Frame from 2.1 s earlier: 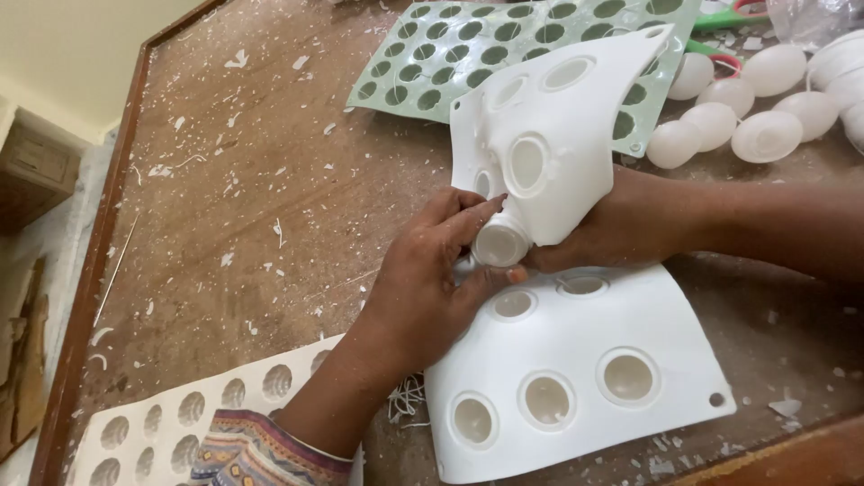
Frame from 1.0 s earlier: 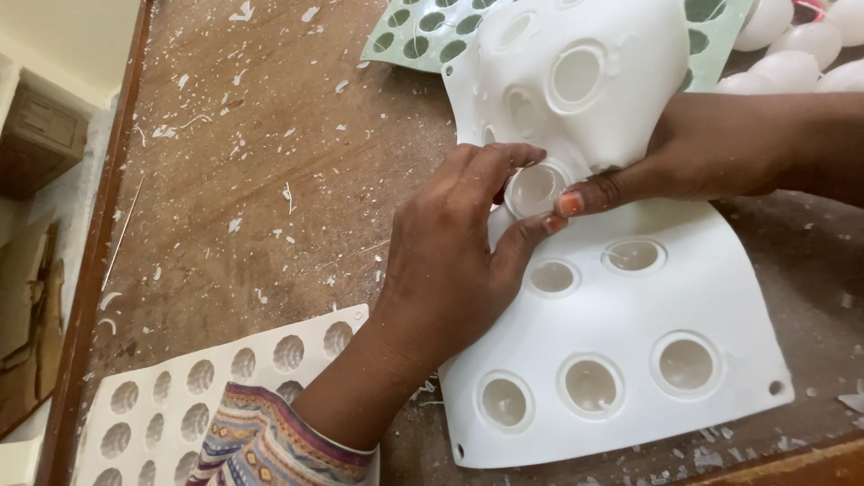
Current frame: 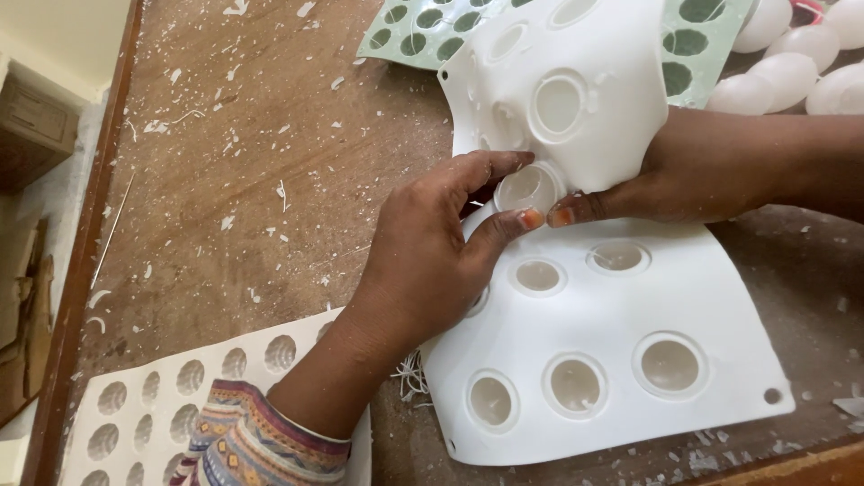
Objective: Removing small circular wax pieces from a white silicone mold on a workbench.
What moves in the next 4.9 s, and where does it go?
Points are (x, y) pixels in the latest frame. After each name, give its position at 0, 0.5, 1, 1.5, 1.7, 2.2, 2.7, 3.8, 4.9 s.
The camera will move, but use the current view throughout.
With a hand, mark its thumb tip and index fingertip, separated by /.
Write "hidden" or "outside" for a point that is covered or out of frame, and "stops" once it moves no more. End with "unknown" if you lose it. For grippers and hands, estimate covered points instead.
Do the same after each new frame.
egg-shaped white wax piece: (527, 192) (527, 195) (520, 191) (517, 188) (519, 196) (528, 194) (525, 196) (528, 203) (507, 194)
left hand: (536, 221)/(528, 166) (550, 237)/(527, 164) (537, 226)/(518, 166) (536, 223)/(516, 158) (546, 227)/(516, 163) (550, 232)/(514, 183) (546, 228)/(507, 178) (550, 239)/(512, 185) (530, 224)/(502, 165)
right hand: (560, 222)/(548, 200) (562, 233)/(556, 202) (549, 198)/(547, 183) (553, 197)/(546, 182) (543, 178)/(528, 173) (534, 157)/(529, 151) (535, 163)/(524, 159) (524, 164)/(516, 155) (541, 218)/(514, 176)

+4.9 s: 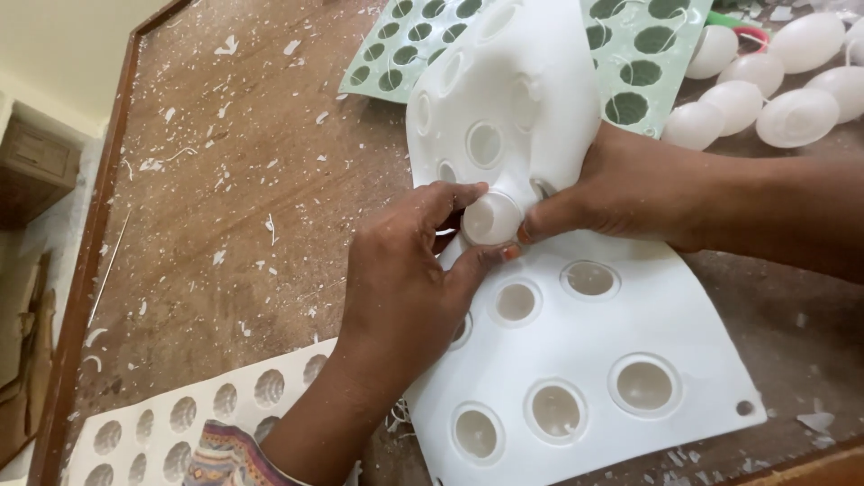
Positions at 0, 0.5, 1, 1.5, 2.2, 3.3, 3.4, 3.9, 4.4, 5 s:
egg-shaped white wax piece: (491, 219) (485, 222) (484, 221) (488, 214) (469, 213) (490, 235) (490, 234) (467, 188) (480, 196) (516, 207)
left hand: (513, 249)/(484, 193) (505, 252)/(480, 196) (499, 247)/(484, 201) (498, 229)/(487, 204) (463, 207)/(482, 219) (500, 240)/(491, 244) (502, 238)/(490, 243) (482, 211)/(458, 163) (486, 216)/(475, 205) (480, 211)/(474, 227)
right hand: (526, 241)/(499, 200) (527, 235)/(508, 208) (520, 242)/(507, 223) (517, 240)/(495, 208) (542, 247)/(519, 206) (562, 218)/(539, 212) (558, 222)/(540, 215) (544, 189)/(514, 169) (551, 194)/(528, 166) (537, 240)/(500, 189)

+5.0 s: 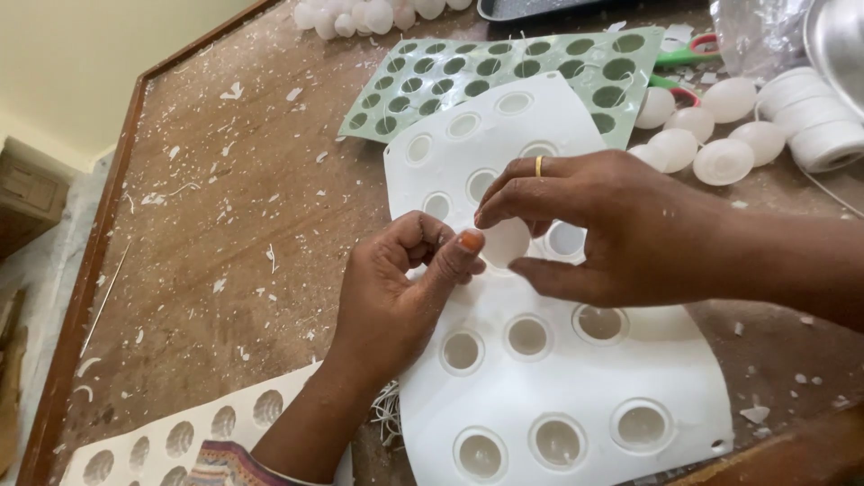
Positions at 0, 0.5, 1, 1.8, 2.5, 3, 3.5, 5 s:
white silicone mold: (520, 286) (520, 286) (525, 276) (514, 276) (556, 256) (562, 237) (569, 241) (513, 268)
egg-shaped white wax piece: (502, 242) (527, 253) (534, 201) (539, 190) (727, 197) (716, 171) (686, 195) (661, 214)
left hand: (471, 244)/(466, 258) (421, 256)/(417, 221) (410, 260)/(421, 243) (456, 274)/(401, 305) (551, 334)/(563, 291) (540, 323)/(547, 289) (550, 322)/(563, 284) (414, 236)/(410, 249)
right hand: (520, 270)/(489, 225) (513, 287)/(501, 238) (532, 245)/(514, 182) (535, 231)/(512, 171) (735, 229)/(711, 183) (726, 209)/(679, 168) (687, 222)/(663, 180) (485, 317)/(483, 282)

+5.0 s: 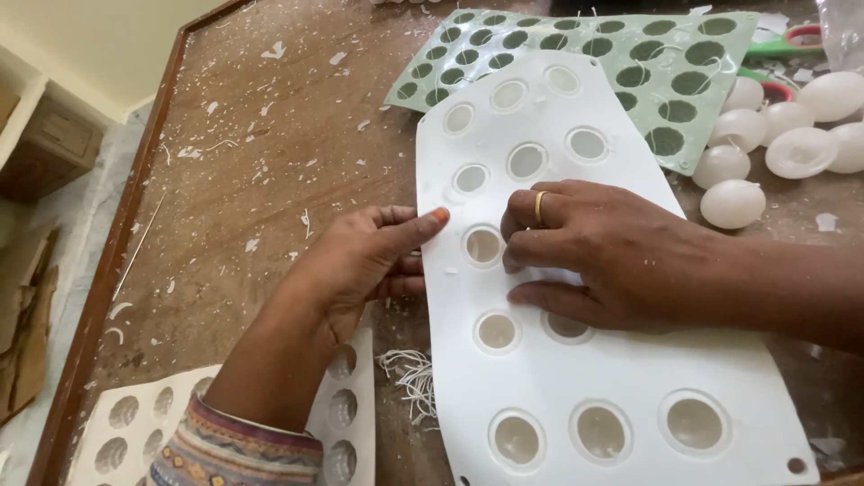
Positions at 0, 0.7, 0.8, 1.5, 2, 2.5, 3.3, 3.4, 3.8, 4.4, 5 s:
white silicone mold: (560, 257) (538, 255) (536, 256) (539, 254) (540, 259) (547, 259) (550, 263) (551, 263) (552, 259) (553, 256) (546, 255)
round white wax piece: (483, 246) (483, 246) (483, 246) (484, 256) (490, 259) (482, 243) (500, 246) stops
left hand: (445, 215)/(437, 228) (464, 250)/(460, 236) (469, 254)/(460, 234) (470, 247)/(464, 239) (476, 248)/(471, 240) (485, 259)/(476, 236) (483, 252)/(483, 242) (481, 249)/(483, 242) (476, 242)/(482, 240) (479, 239)/(484, 240) (475, 221)/(485, 228)
right hand: (515, 305)/(515, 268) (508, 302)/(490, 278) (509, 303)/(499, 290) (504, 294)/(502, 273) (498, 291)/(522, 258) (502, 279)/(515, 234) (488, 283)/(506, 203) (489, 283)/(506, 203) (490, 281)/(499, 201) (491, 276)/(499, 201) (492, 276)/(495, 193)

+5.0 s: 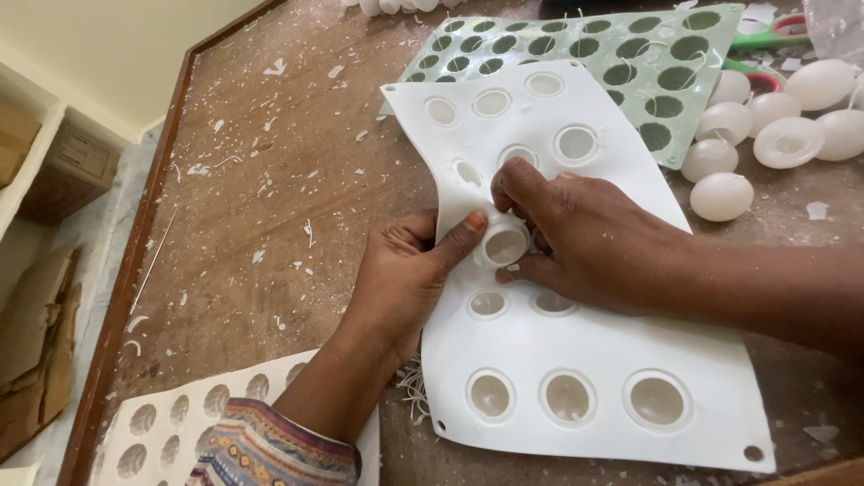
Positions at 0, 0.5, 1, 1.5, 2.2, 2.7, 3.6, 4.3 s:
round white wax piece: (505, 246) (501, 248) (501, 246) (485, 235) (488, 251) (482, 255) (497, 247) (497, 254)
right hand: (500, 274)/(500, 192) (491, 276)/(492, 202) (497, 275)/(496, 206) (489, 283)/(491, 209) (494, 285)/(485, 222) (492, 288)/(481, 227) (502, 282)/(494, 209) (503, 285)/(494, 212)

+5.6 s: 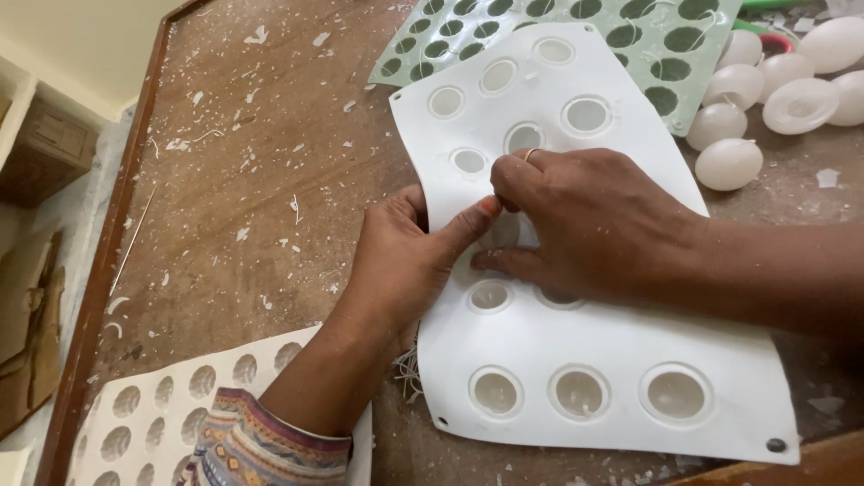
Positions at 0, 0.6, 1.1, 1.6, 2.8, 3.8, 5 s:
white silicone mold: (560, 236) (556, 235) (554, 235) (554, 237) (563, 238) (550, 239) (576, 216)
round white wax piece: (499, 231) (494, 231) (490, 234) (488, 233) (502, 220) (640, 155) hidden
left hand: (492, 203)/(486, 204) (476, 198)/(476, 200) (470, 196)/(474, 200) (468, 196)/(470, 200) (472, 210)/(459, 189) (479, 216)/(386, 146) (596, 305)/(598, 239)
right hand: (486, 268)/(506, 206) (485, 272)/(509, 217) (482, 272)/(503, 217) (482, 275)/(501, 213) (520, 255)/(486, 196) (595, 226)/(587, 212) (751, 171)/(846, 130)

